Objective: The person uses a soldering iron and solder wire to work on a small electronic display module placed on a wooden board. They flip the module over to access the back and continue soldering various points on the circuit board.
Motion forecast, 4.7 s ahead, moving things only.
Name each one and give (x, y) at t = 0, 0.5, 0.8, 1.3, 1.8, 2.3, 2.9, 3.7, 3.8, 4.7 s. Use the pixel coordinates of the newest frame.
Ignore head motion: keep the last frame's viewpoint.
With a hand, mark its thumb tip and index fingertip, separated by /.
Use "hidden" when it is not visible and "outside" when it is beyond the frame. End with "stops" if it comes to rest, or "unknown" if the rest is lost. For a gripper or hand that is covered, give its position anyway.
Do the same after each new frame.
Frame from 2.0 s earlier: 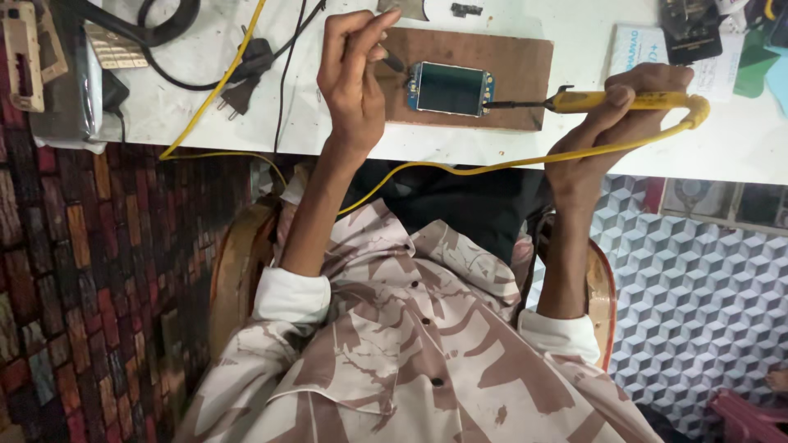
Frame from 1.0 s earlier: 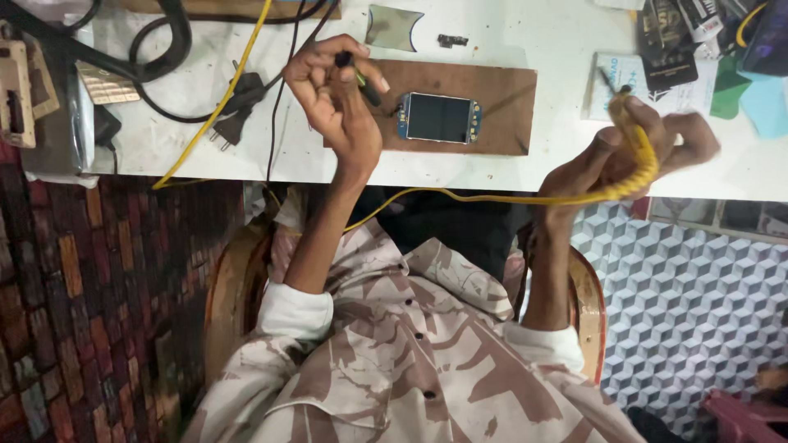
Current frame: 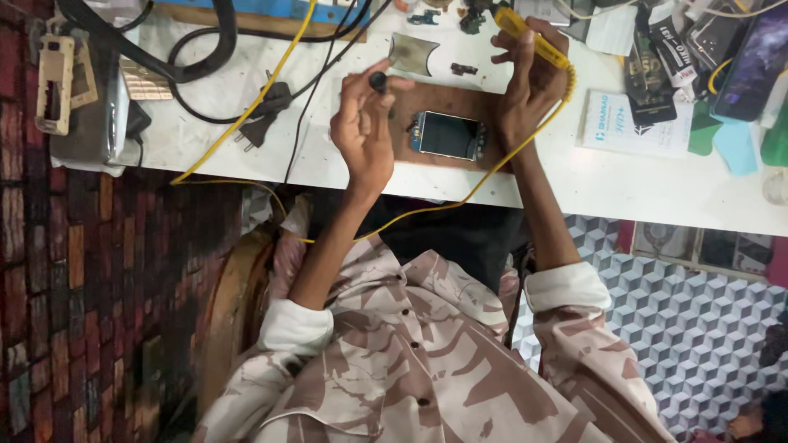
yellow soldering iron: (517, 28) (513, 36) (516, 31) (506, 39) (500, 34) (509, 18) (496, 18) (486, 30) (488, 32) (488, 37)
green and black screwdriver: (380, 86) (378, 86) (375, 99) (385, 114) stops
left hand: (383, 94)/(384, 67) (378, 88)/(372, 69) (373, 99)/(371, 79) (383, 113)/(385, 101) (385, 112)/(388, 100) (386, 116)/(387, 104) (386, 114)/(386, 103) (388, 117)/(389, 106) stops
right hand: (528, 39)/(529, 20) (525, 35)/(525, 27) (525, 36)/(515, 8) (507, 38)/(510, 12) (490, 21)/(493, 6) (506, 6)/outside (486, 8)/outside (474, 28)/(480, 12) (474, 27)/(480, 14) (481, 29)/(481, 21)

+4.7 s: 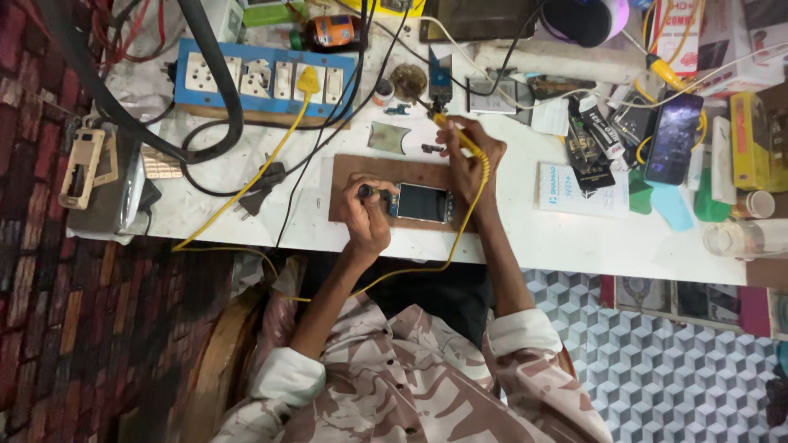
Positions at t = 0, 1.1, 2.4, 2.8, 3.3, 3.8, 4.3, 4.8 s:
yellow soldering iron: (453, 130) (553, 200) (547, 222) (556, 222) (545, 220) (543, 222) (535, 221) (519, 188)
right hand: (447, 125)/(447, 119) (579, 218)/(555, 192) (572, 220)/(556, 218) (573, 223)/(570, 216) (574, 226)/(550, 222) (571, 221)/(548, 223) (567, 218)/(543, 219) (533, 187)/(543, 166)

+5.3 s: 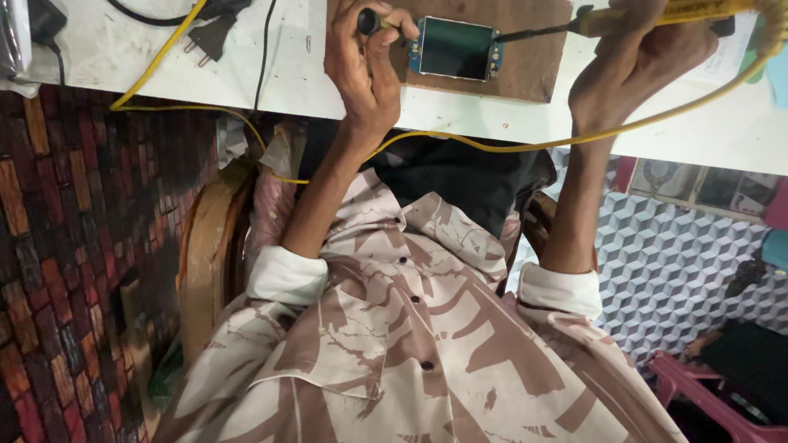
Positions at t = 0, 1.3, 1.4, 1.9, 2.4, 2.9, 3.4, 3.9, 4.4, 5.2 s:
yellow soldering iron: (616, 20) (538, 2) outside outside outside outside outside (654, 70) outside outside
green and black screwdriver: (382, 25) (382, 19) (382, 18) (384, 9) (383, 9) (385, 16) (386, 16) (376, 9) (375, 6) (375, 23)
display module on blue circuit board: (456, 49) (458, 37) (458, 34) (461, 29) (457, 28) (459, 25) (462, 22) (459, 32) stops
left hand: (384, 29)/(383, 7) (383, 20)/outside (383, 14)/outside (385, 10)/outside (384, 6)/outside (384, 9)/outside (388, 16)/outside (378, 9)/outside (375, 3)/outside (380, 18)/(377, 3)
right hand: (644, 19)/(631, 31) outside (607, 0)/outside outside outside outside outside (635, 37)/(649, 50) outside outside

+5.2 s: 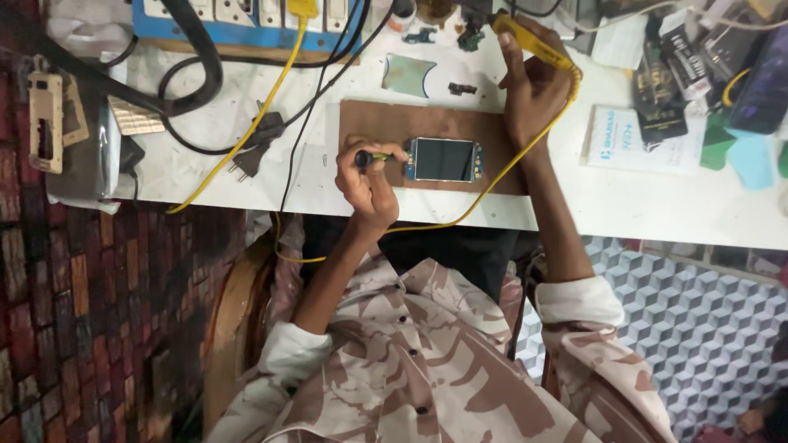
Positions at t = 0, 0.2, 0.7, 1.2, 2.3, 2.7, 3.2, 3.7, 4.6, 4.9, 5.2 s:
yellow soldering iron: (524, 39) (527, 39) (596, 158) (582, 180) (585, 178) (587, 172) (559, 147) (563, 152) (549, 131) (564, 127) (555, 125)
right hand: (509, 36)/(521, 18) (509, 42)/(524, 24) (623, 155)/(594, 152) (609, 180)/(585, 172) (605, 179)/(587, 171) (611, 168)/(600, 158) (546, 131)/(568, 114) (552, 155)/(552, 136) (512, 126)/(528, 128) (524, 123)/(536, 138) (519, 123)/(539, 144)

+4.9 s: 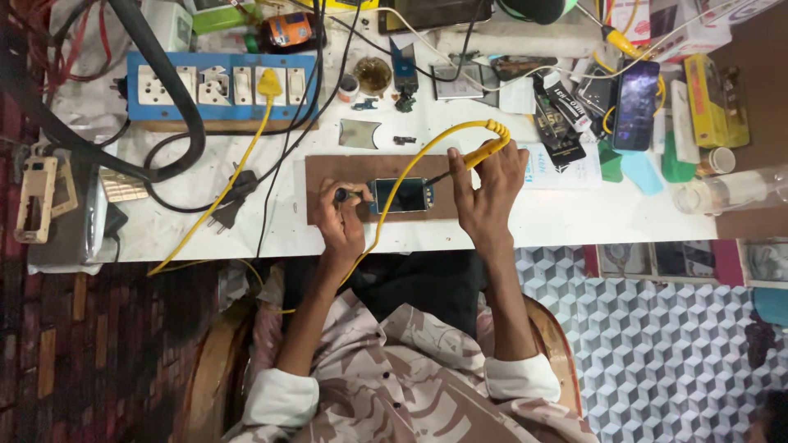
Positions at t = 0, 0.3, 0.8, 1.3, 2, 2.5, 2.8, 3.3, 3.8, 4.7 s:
yellow soldering iron: (480, 153) (475, 153) (459, 165) (469, 179) (454, 94) (438, 103) (435, 107) (524, 152) (530, 196) (519, 191)
right hand: (450, 153)/(463, 164) (448, 155)/(466, 169) (442, 164)/(453, 169) (451, 173)/(467, 179) (437, 97)/(444, 84) (422, 107)/(427, 90) (420, 107)/(422, 92) (527, 144)/(520, 141) (542, 193)/(522, 193) (526, 182)/(514, 188)

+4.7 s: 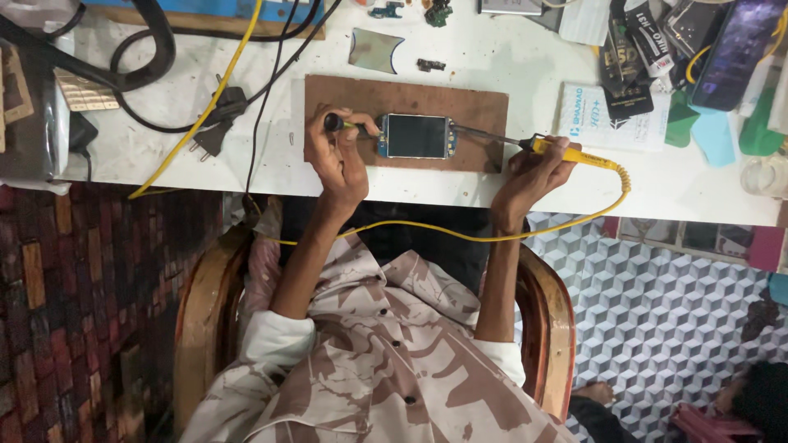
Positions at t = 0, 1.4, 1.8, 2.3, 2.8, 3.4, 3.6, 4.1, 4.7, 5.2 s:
yellow soldering iron: (554, 150) (529, 133) (521, 131) (525, 125) (533, 135) (534, 144) (529, 144) (544, 64) (464, 34) (451, 38)
green and black screwdriver: (346, 123) (345, 121) (346, 122) (349, 124) (345, 123) (342, 135) (345, 139) (337, 143) stops
display module on blue circuit board: (416, 137) (403, 137) (407, 136) (407, 136) (409, 135) (404, 145) (396, 133) stops
left hand: (350, 127)/(344, 110) (347, 124)/(343, 106) (350, 121)/(346, 102) (355, 124)/(353, 108) (348, 124)/(348, 112) (342, 134)/(342, 123) (342, 136)/(344, 125) stops
right hand: (565, 141)/(549, 146) (513, 132)/(531, 125) (509, 118)/(531, 117) (517, 105)/(519, 119) (531, 114)/(527, 135) (534, 123)/(528, 146) (532, 126)/(523, 144) (535, 51)/(540, 41) (445, 21)/(451, 4) (435, 34)/(437, 8)

